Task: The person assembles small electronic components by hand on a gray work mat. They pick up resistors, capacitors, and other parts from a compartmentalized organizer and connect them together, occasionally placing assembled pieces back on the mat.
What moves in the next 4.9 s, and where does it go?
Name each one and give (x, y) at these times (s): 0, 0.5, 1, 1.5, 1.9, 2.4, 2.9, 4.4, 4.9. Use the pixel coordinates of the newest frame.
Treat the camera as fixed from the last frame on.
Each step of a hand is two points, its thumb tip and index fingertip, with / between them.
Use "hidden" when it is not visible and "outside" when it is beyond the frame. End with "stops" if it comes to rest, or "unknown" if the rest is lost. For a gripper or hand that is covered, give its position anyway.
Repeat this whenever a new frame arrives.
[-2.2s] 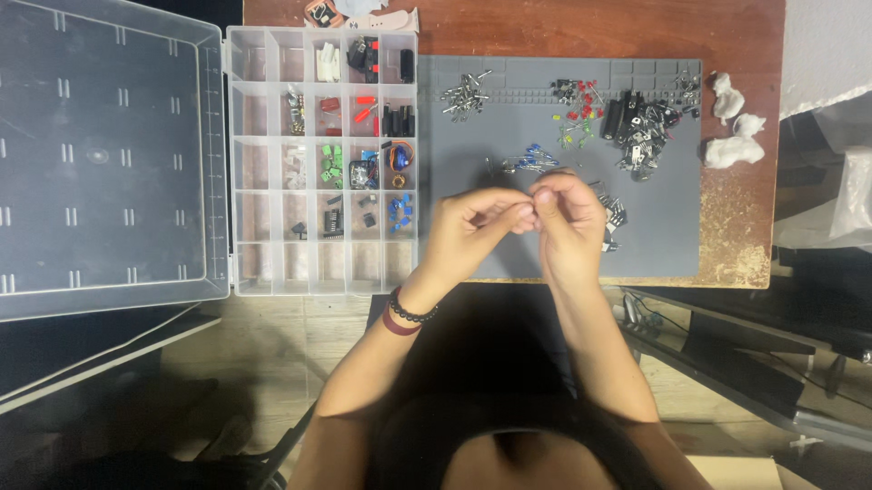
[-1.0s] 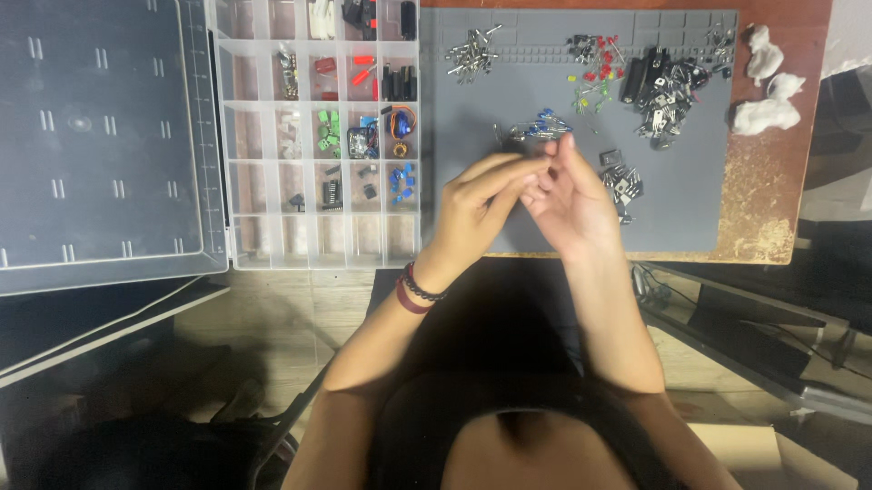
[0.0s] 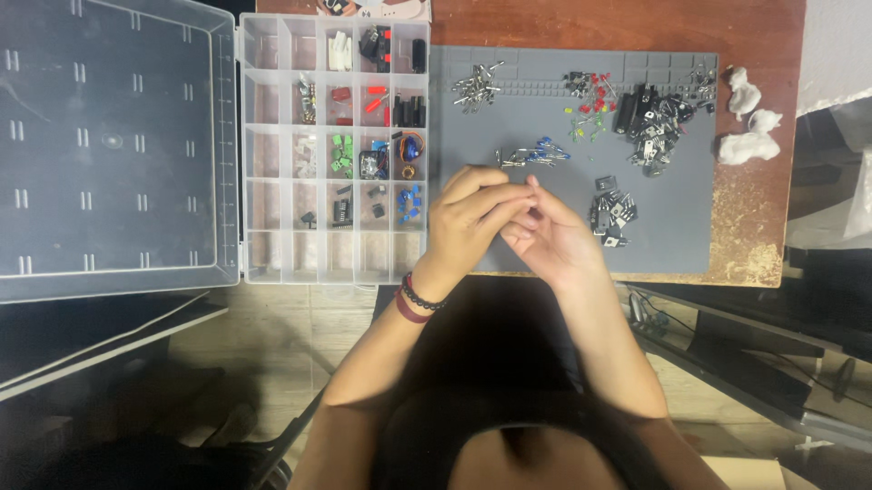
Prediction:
blue LED with wire legs: hidden hidden hidden hidden (521, 171) (511, 166) (527, 155) (519, 161) (510, 156)
left hand: (526, 198)/(530, 189) (527, 199)/(531, 179) (527, 182)/(546, 164) (535, 192)/(523, 180) (518, 173)/(516, 171) (508, 160)/(512, 160) (518, 155)/(520, 149) stops
right hand: (535, 179)/(532, 198) (540, 170)/(529, 185) (521, 188)/(511, 182) (520, 205)/(526, 204) (518, 184)/(515, 177) (519, 175)/(514, 175) (534, 161)/(526, 171) (531, 170)/(521, 173) (530, 177)/(521, 179)

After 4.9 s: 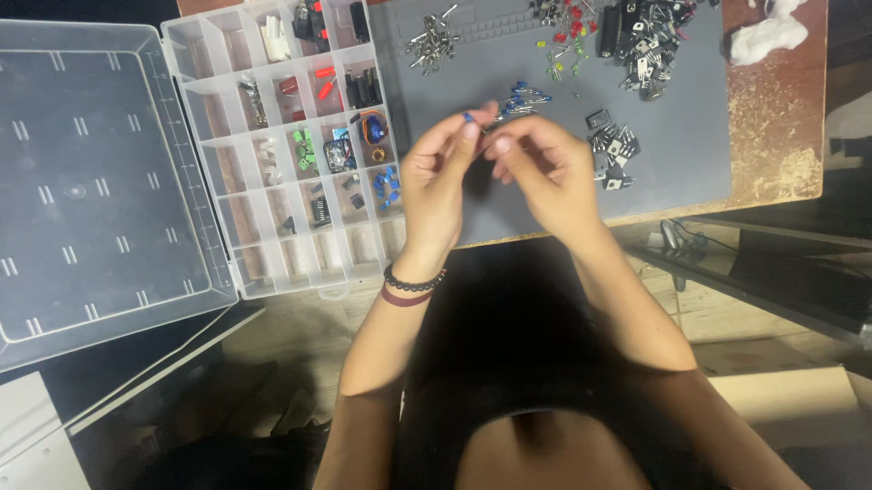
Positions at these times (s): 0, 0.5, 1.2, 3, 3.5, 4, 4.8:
left hand: (476, 123)/(484, 107) (490, 139)/(498, 120) (499, 141)/(499, 132) unknown
right hand: (498, 138)/(489, 141) (494, 131)/(492, 111) (489, 130)/(499, 116) (575, 96)/(577, 104) (579, 102)/(575, 114) (551, 116)/(556, 107) (522, 103)/(521, 79)

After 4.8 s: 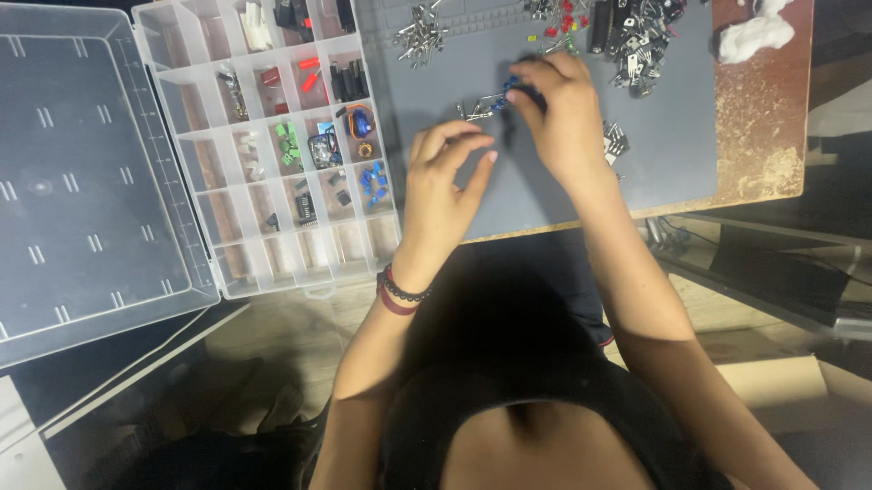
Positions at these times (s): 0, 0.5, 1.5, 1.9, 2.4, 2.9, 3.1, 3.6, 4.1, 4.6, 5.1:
blue LED with wire legs: hidden hidden (510, 91) (495, 101) (513, 125) (509, 109) (502, 112) (498, 111) hidden hidden hidden
left hand: (488, 154)/(493, 144) (495, 160)/(499, 147) (491, 142)/(489, 119) (495, 118)/(498, 104) (501, 139)/(517, 125) (496, 137)/(499, 120) (493, 137)/(488, 121) (484, 115)/(499, 82) (492, 122)/(508, 96) (479, 122)/(492, 109) (479, 133)/(485, 122)
right hand: (511, 94)/(510, 69) (512, 92)/(515, 89) (519, 81)/(526, 78) (494, 101)/(510, 90) (518, 117)/(539, 105) (505, 119)/(496, 85) (494, 130)/(494, 107) (491, 121)/(489, 104) (483, 121)/(476, 116) (482, 127)/(480, 123) (474, 131)/(476, 131)

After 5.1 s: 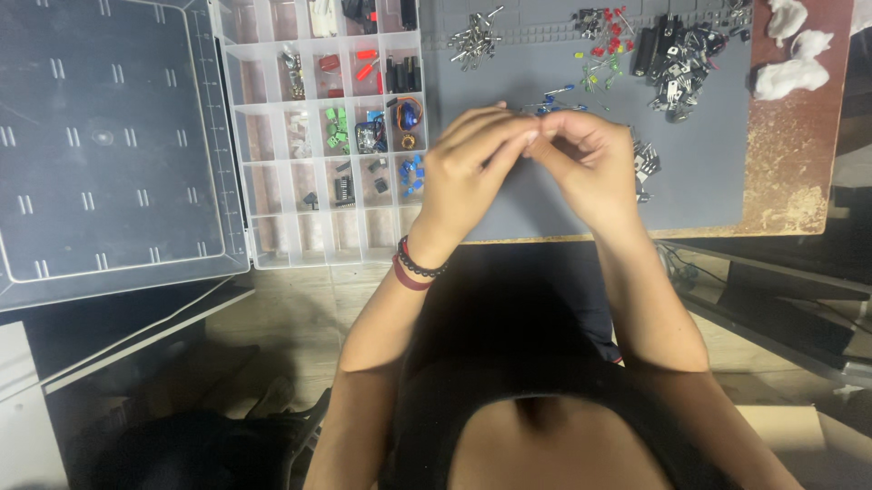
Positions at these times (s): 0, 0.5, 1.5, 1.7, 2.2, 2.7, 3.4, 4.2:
blue LED with wire legs: hidden (522, 117) (523, 115) (508, 102) (543, 130) (543, 136) hidden hidden
left hand: (534, 132)/(542, 122) (516, 118)/(516, 105) (524, 121)/(538, 109) (510, 113)/(520, 94) (545, 145)/(540, 129) (544, 150)/(549, 147) (525, 146)/(532, 143) (523, 152)/(528, 141)
right hand: (523, 133)/(524, 133) (520, 139)/(519, 135) (532, 138)/(529, 145) (542, 139)/(540, 142) (548, 128)/(544, 107) (546, 129)/(548, 127) (524, 127)/(522, 125) (536, 126)/(533, 123)

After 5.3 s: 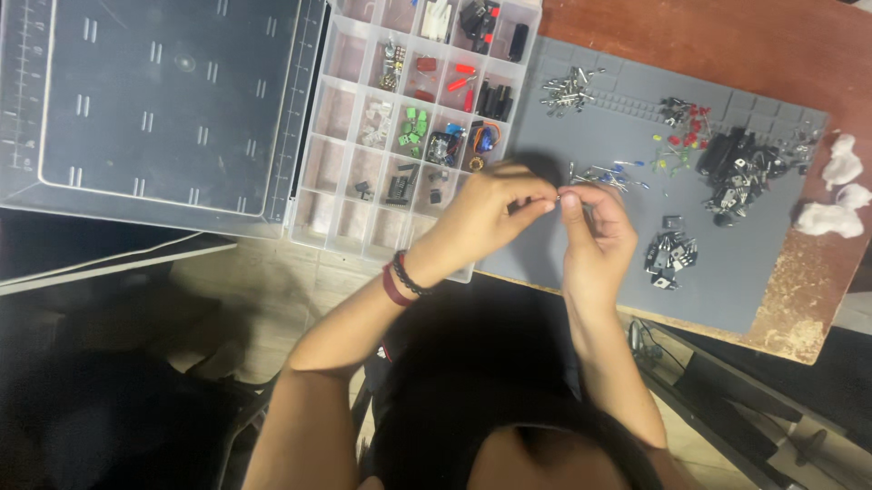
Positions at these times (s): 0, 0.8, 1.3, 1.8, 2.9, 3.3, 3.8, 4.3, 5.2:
blue LED with wire legs: hidden hidden hidden hidden (624, 176) (620, 175) (632, 181) (632, 196) (614, 210)
left hand: (551, 206)/(558, 205) (449, 60)/(460, 64) (366, 5)/(375, 12) unknown
right hand: (567, 189)/(563, 191) (587, 170)/(585, 166) (619, 199)/(618, 197) (651, 209)/(652, 206) (631, 184)/(635, 178) (630, 180)/(632, 176) (641, 181)/(673, 154) (637, 195)/(636, 188) (620, 213)/(613, 222)

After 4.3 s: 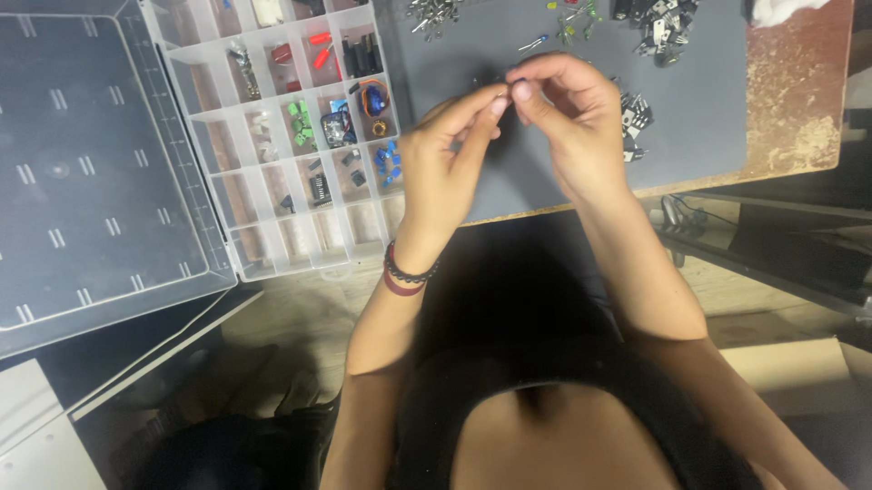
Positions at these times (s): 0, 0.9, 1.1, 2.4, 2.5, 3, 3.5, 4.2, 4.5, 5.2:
blue LED with wire legs: (510, 90) (503, 113) (506, 103) (507, 101) (508, 97) (509, 95) (518, 100) (530, 86) (530, 89) (584, 61)
left hand: (499, 107)/(507, 90) (480, 94)/(504, 105) (496, 104)/(506, 96) (486, 97)/(501, 96) (484, 94)/(501, 92) (490, 98)/(504, 93) (510, 108)/(511, 84) (523, 95)/(518, 87) (512, 92)/(522, 87) (526, 94)/(520, 71)
right hand: (516, 86)/(514, 79) (512, 113)/(512, 125) (519, 103)/(515, 119) (518, 98)/(516, 112) (521, 96)/(519, 110) (520, 93)/(520, 106) (528, 90)/(524, 101) (538, 84)/(536, 93) (541, 81)/(534, 93) (567, 67)/(554, 69)

